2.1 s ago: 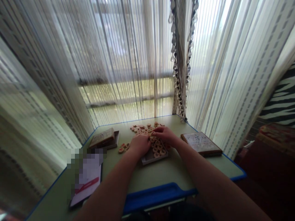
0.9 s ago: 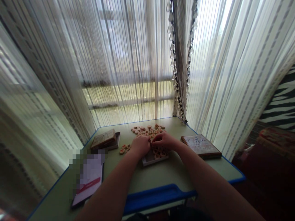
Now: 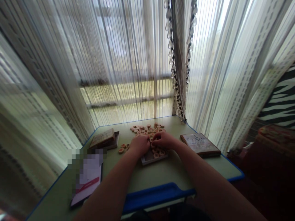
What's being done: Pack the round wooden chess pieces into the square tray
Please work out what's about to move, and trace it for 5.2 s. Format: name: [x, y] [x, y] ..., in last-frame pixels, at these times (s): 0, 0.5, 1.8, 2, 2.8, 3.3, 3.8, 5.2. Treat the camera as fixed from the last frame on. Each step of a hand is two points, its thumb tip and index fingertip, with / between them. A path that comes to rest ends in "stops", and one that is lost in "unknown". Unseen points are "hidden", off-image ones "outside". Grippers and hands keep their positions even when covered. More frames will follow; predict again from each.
left hand: [149, 140]/[149, 141] [147, 141]/[149, 141] [143, 139]/[146, 139] [144, 139]/[146, 139] [144, 138]/[146, 140] [146, 139]/[147, 140] [149, 142]/[150, 141] [141, 133]/[140, 135]
right hand: [154, 143]/[153, 142] [154, 146]/[152, 143] [163, 129]/[162, 129] [163, 130]/[162, 130] [164, 129]/[162, 129] [164, 129]/[162, 129] [160, 130]/[158, 130] [166, 127]/[165, 127]

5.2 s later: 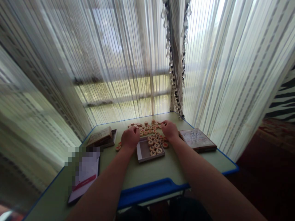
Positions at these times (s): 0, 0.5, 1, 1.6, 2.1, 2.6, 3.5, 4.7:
round wooden chess piece: hidden hidden hidden hidden [167, 133] [165, 134] [150, 143] [151, 143]
left hand: [138, 130]/[137, 132] [143, 134]/[141, 137] [129, 127]/[132, 131] [130, 131]/[132, 134] [133, 133]/[133, 135] [133, 133]/[133, 134] [134, 132]/[133, 134] [137, 129]/[136, 131]
right hand: [163, 124]/[162, 124] [162, 124]/[161, 125] [155, 122]/[150, 120] [161, 131]/[158, 130] [167, 133]/[166, 131] [168, 137]/[165, 135] [149, 146]/[149, 143] [150, 129]/[148, 127]

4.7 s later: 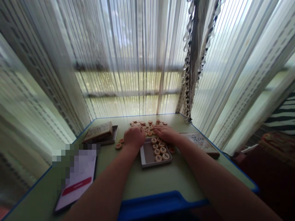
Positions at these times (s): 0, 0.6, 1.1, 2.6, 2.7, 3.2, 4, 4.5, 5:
round wooden chess piece: hidden [161, 127] [162, 127] [152, 141] stops
left hand: [142, 129]/[140, 131] [141, 130]/[139, 132] [145, 139]/[146, 138] [141, 137]/[142, 138] [141, 137]/[141, 137] [142, 137]/[143, 137] [142, 137]/[143, 137] [141, 137]/[142, 136] [139, 136]/[138, 134]
right hand: [155, 130]/[153, 128] [163, 131]/[159, 129] [161, 129]/[158, 127] [155, 145]/[152, 142] [154, 146]/[152, 144] [155, 147]/[154, 147] [161, 131]/[157, 128] [164, 133]/[161, 133] [163, 132]/[162, 131]

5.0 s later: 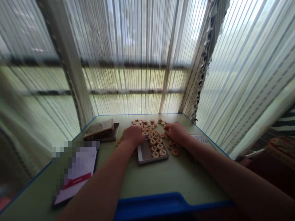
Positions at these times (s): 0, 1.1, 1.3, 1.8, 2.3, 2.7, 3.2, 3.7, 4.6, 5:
round wooden chess piece: [166, 129] [153, 147] stops
right hand: [166, 131]/[164, 130] [155, 150]/[154, 150] stops

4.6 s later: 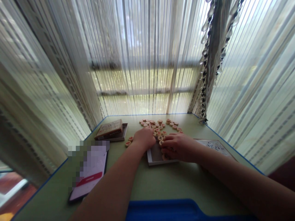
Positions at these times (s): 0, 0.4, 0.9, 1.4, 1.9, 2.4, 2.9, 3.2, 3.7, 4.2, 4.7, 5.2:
left hand: [152, 136]/[152, 135] [151, 137]/[152, 135] [152, 137]/[152, 135] [153, 138]/[153, 135] [155, 140]/[153, 137] [152, 134]/[152, 135] [152, 131]/[152, 135] [152, 131]/[150, 133] [152, 133]/[148, 134] [153, 132]/[149, 136] [153, 134]/[149, 137] [154, 130]/[151, 130]
right hand: [165, 151]/[164, 150] [165, 151]/[163, 150] [165, 151]/[163, 150] [166, 151]/[163, 150] [166, 151]/[162, 149] [166, 150]/[162, 149] [168, 140]/[169, 142] [168, 140]/[169, 142] [167, 143]/[168, 145] [167, 143]/[168, 146] [171, 171]/[157, 135] [172, 165]/[160, 131]

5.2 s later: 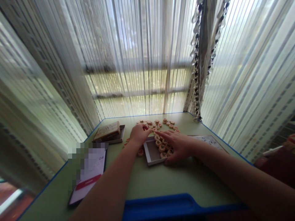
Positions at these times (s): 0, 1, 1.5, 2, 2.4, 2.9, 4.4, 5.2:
square cardboard tray: [159, 150] [159, 141] stops
left hand: [151, 130]/[148, 130] [157, 127]/[154, 127] [164, 130]/[161, 127] [154, 127]/[157, 126] [152, 127]/[154, 127] [152, 128]/[154, 129] [154, 133]/[154, 131] [152, 134]/[156, 133]
right hand: [169, 163]/[156, 131] [163, 150]/[158, 126] [163, 136]/[160, 131] [165, 142]/[163, 137] [164, 147]/[164, 143] [165, 146]/[164, 145] [170, 128]/[169, 128] [175, 127]/[176, 127]

